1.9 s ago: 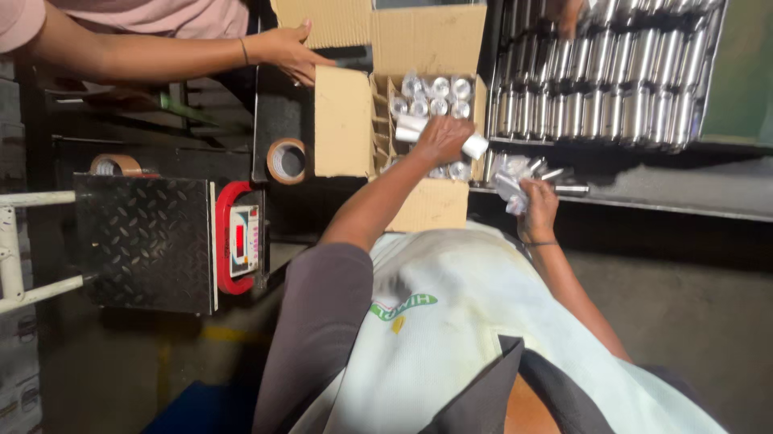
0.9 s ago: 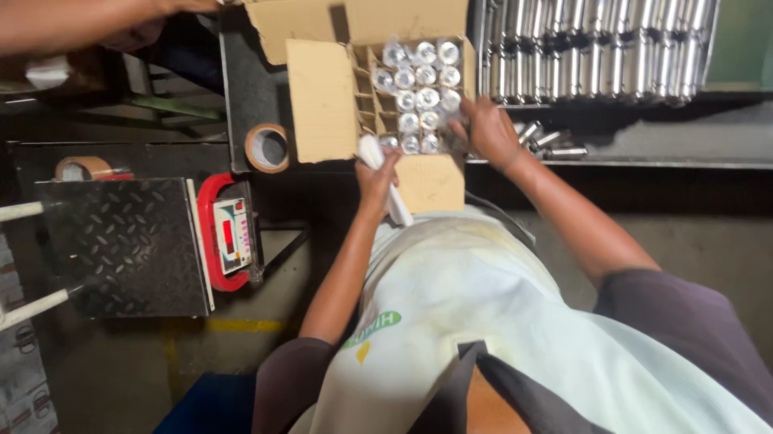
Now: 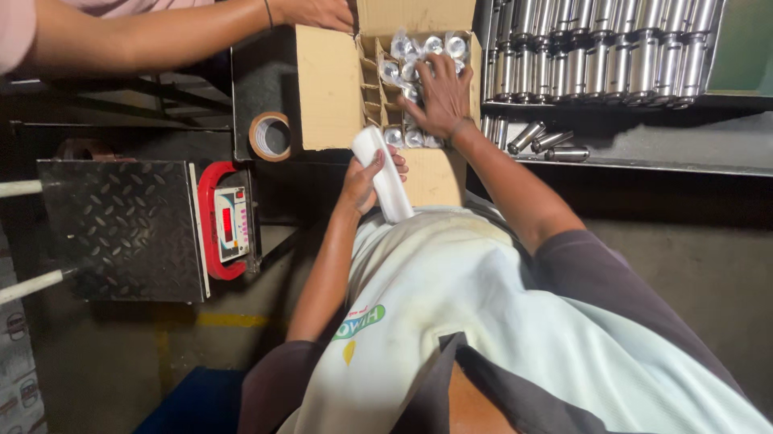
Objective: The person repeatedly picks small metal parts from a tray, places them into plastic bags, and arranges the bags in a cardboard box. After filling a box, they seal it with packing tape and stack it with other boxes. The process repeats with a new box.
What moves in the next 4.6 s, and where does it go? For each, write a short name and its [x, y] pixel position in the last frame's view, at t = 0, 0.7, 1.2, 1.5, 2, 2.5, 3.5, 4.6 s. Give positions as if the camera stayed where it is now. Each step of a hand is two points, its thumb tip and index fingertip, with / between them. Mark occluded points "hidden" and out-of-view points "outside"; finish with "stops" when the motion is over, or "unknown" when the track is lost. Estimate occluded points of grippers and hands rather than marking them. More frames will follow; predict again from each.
bundle of plastic bags: [383, 174] [427, 162] [403, 132] [451, 151] [355, 193] [396, 155] [422, 143] [439, 122]
clear plastic bag: hidden [454, 168] [448, 108] [410, 123] [378, 134] hidden hidden [372, 123]
shiny metal cylinder: hidden hidden hidden [471, 136] [378, 134] hidden hidden [372, 123]
clear plastic bag: hidden hidden hidden hidden hidden [440, 131] [424, 130] [427, 106]
left hand: [385, 150]/[391, 147] [441, 135]/[439, 128] [427, 112]/[419, 109] [443, 139]/[448, 126] [352, 165]/[356, 168] [416, 133]/[419, 128] [425, 131]/[428, 126] [456, 124]/[444, 115]
right hand: [416, 80]/[429, 58] [461, 156]/[466, 116] unknown

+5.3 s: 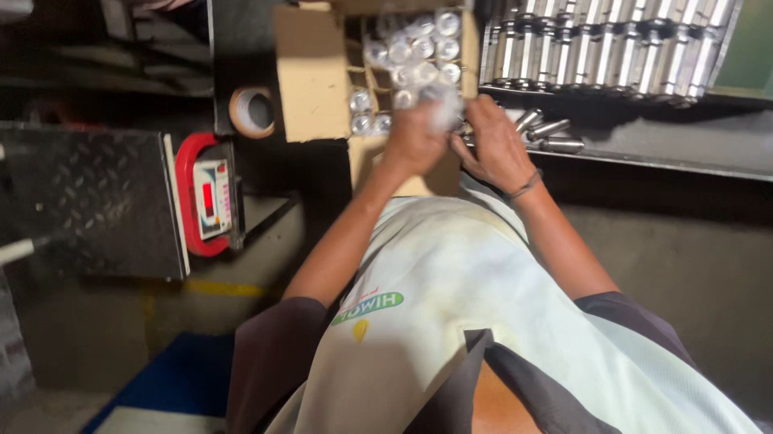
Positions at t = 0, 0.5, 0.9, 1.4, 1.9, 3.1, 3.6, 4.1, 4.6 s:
bundle of plastic bags: [440, 118] [356, 167] [395, 144] [436, 130] [441, 114] [368, 148] [369, 138] [431, 128] [426, 109]
clear plastic bag: [442, 106] [391, 102] [386, 102] [379, 103] stops
shiny metal cylinder: [461, 125] [391, 102] [386, 102] [379, 103] stops
clear plastic bag: hidden hidden hidden [484, 114] [496, 145] [390, 77] [383, 78] [376, 79] [376, 79]
shiny metal cylinder: hidden hidden hidden hidden [508, 120] [399, 80] [387, 79] [376, 79] [376, 79]
clear plastic bag: hidden hidden hidden hidden hidden hidden hidden [466, 141] [464, 99]
left hand: [447, 104]/[449, 98] [354, 135]/[360, 136] [382, 115]/[395, 107] [461, 92]/[456, 101] [484, 112]/[479, 102] [373, 106]/[380, 117] [373, 115]/[381, 105] [452, 127]/[446, 116] [442, 105]/[433, 99]
right hand: [467, 123]/[472, 113] [386, 108]/[390, 89] [413, 114]/[418, 108] [506, 99]/[506, 113] [489, 125]/[495, 123] [408, 95]/[409, 79] [386, 104]/[394, 90] [479, 142]/[489, 102] [581, 75]/[610, 72]

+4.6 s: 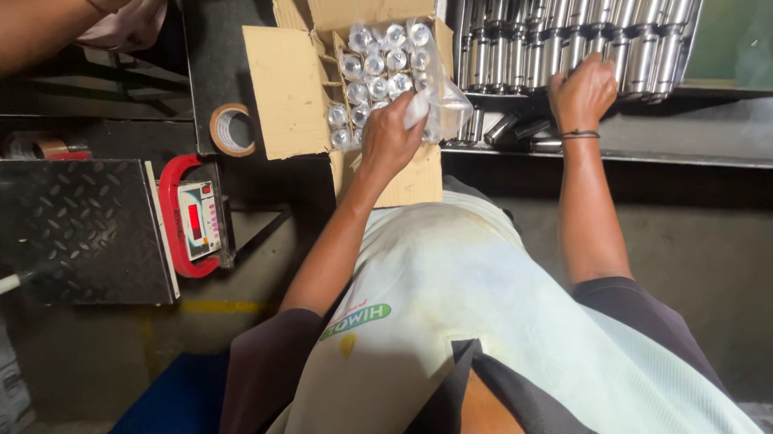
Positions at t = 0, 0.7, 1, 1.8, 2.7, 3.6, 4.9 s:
bundle of plastic bags: [408, 118] [446, 134] [355, 160] [382, 152] [382, 124] [328, 180] [380, 114]
clear plastic bag: [444, 106] [439, 116] [385, 128] hidden [333, 96] hidden hidden
shiny metal cylinder: [597, 53] [467, 136] [387, 127] hidden [333, 96] hidden hidden
clear plastic bag: hidden hidden hidden [379, 119] [422, 120] [336, 77] [328, 74]
left hand: [423, 113]/[415, 108] [447, 129]/[449, 107] [360, 121]/[367, 124] [390, 116]/[402, 109] [408, 124]/[398, 122] [319, 144]/[327, 156] [404, 107]/[396, 107]
right hand: [560, 73]/[589, 69] [471, 134]/[471, 120] [394, 106]/[381, 109] [437, 97]/[440, 103] [512, 106]/[533, 86] [337, 72]/[345, 60] unknown

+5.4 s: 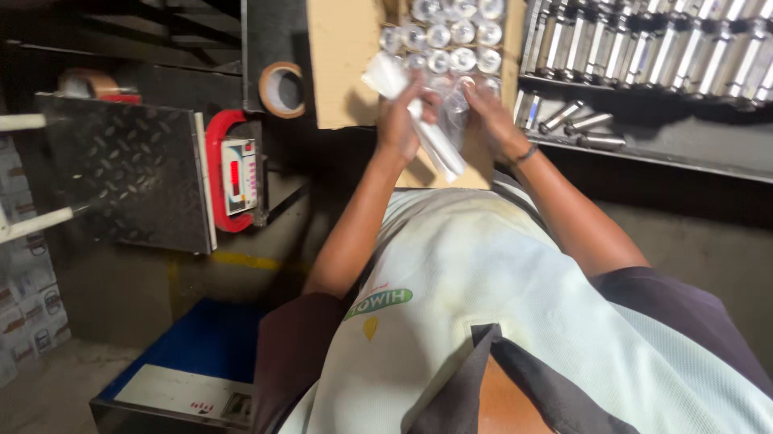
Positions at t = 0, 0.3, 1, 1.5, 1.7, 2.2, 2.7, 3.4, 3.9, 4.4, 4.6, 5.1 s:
bundle of plastic bags: [414, 118] [373, 150] [367, 152] [362, 157] [360, 158] [370, 140] [438, 85] [446, 103] [432, 125] [415, 136] [379, 146] [360, 168]
clear plastic bag: [452, 108] [385, 10] [376, 8] [371, 31] [379, 15] [389, 12] stops
shiny metal cylinder: [459, 96] [388, 10] [376, 8] [371, 31] [379, 15] [389, 12] stops
clear plastic bag: hidden hidden hidden hidden hidden hidden [468, 108] [485, 83] [460, 123] [446, 104] [435, 111] [416, 2]
shiny metal cylinder: hidden hidden hidden hidden hidden hidden hidden [555, 70] [475, 115] [454, 100] [442, 102] [431, 57]
left hand: [423, 90]/[431, 85] [368, 113]/[370, 123] [371, 120]/[370, 124] [363, 126]/[362, 130] [359, 127]/[358, 130] [378, 112]/[386, 107] [459, 94]/[450, 94] [463, 104]/[451, 97] [459, 110]/[462, 113] [430, 106]/[434, 96] [385, 107]/[391, 116] [363, 136]/[367, 146]
right hand: [470, 97]/[459, 84] [385, 22]/[391, 11] [359, 17]/[371, 21] [364, 73]/[370, 35] [383, 32]/[391, 1] [393, 2]/outside [483, 106]/[493, 83] [581, 67]/[559, 92] [479, 120]/[479, 93] [458, 106]/[451, 86] [440, 114]/[442, 83] [414, 9]/[421, 1]

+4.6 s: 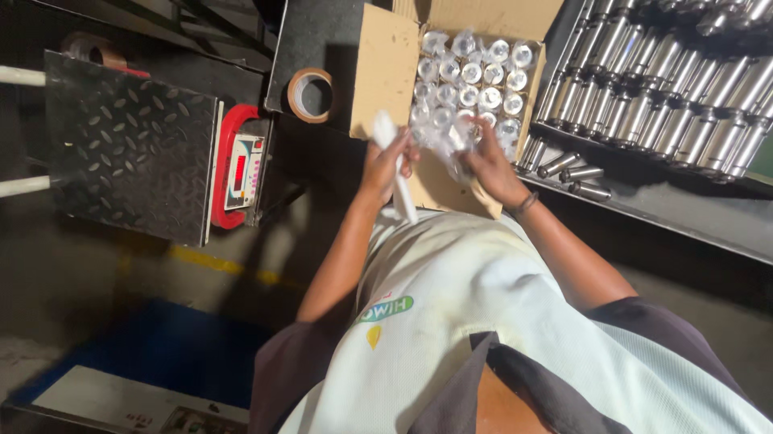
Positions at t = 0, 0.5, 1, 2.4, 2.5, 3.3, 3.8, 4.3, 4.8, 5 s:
cardboard box with dividers: [471, 94] [471, 94] [468, 98] [439, 126] [434, 124] [440, 136] [437, 131] stops
bundle of plastic bags: [395, 166] [372, 184] [392, 183] [403, 122] [399, 125] [406, 164] [398, 159] stops
brown packing tape roll: [312, 95] [312, 95] [312, 95] [312, 95] [312, 95] [457, 83] [460, 122] [457, 133] stops
clear plastic bag: [454, 142] [449, 42] [455, 47] hidden hidden hidden hidden hidden hidden hidden
shiny metal cylinder: [461, 135] [458, 93] [455, 47] hidden hidden hidden hidden hidden hidden hidden
left hand: [407, 130]/[410, 140] [381, 154]/[382, 164] [411, 181]/[400, 163] [434, 114]/[445, 78] [434, 111]/[435, 79] [440, 164]/[442, 136] [438, 157]/[437, 131] [434, 165]/[438, 137] [443, 166]/[438, 135] [445, 164]/[437, 134]
right hand: [458, 146]/[462, 118] [446, 47]/[452, 42] [495, 85]/[501, 80] [505, 146]/[535, 117] [459, 168]/[493, 112] [456, 113]/[450, 106] [474, 126]/[483, 108] [477, 126]/[482, 123] [464, 157]/[469, 156] [466, 156]/[472, 153]

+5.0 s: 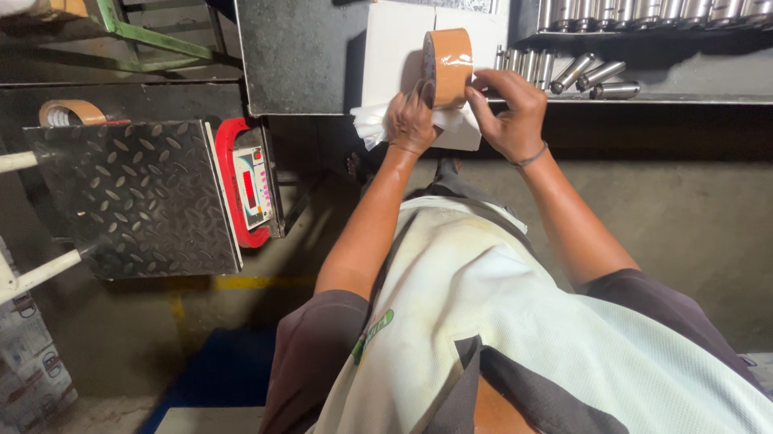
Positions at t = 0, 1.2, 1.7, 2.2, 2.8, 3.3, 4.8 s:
cardboard box with dividers: [430, 75] [431, 70] [428, 81] [422, 90] [432, 80] stops
bundle of plastic bags: [399, 123] [400, 122] [394, 128] [407, 219] [401, 186] [326, 204] [206, 276]
brown packing tape roll: [447, 69] [445, 67] outside hidden hidden [328, 135] [260, 94]
left hand: [447, 109]/[429, 80] [445, 111]/[429, 75] [453, 116]/[418, 102] [443, 186]/[412, 184] [425, 159]/[419, 154] [329, 175]/[331, 171] [170, 272]/[172, 256]
right hand: [469, 89]/[475, 83] [447, 131]/[459, 103] [425, 20]/[428, 19] [370, 38]/[388, 15] [413, 146]/[410, 146] [323, 153]/[324, 126] [147, 72]/[161, 70]

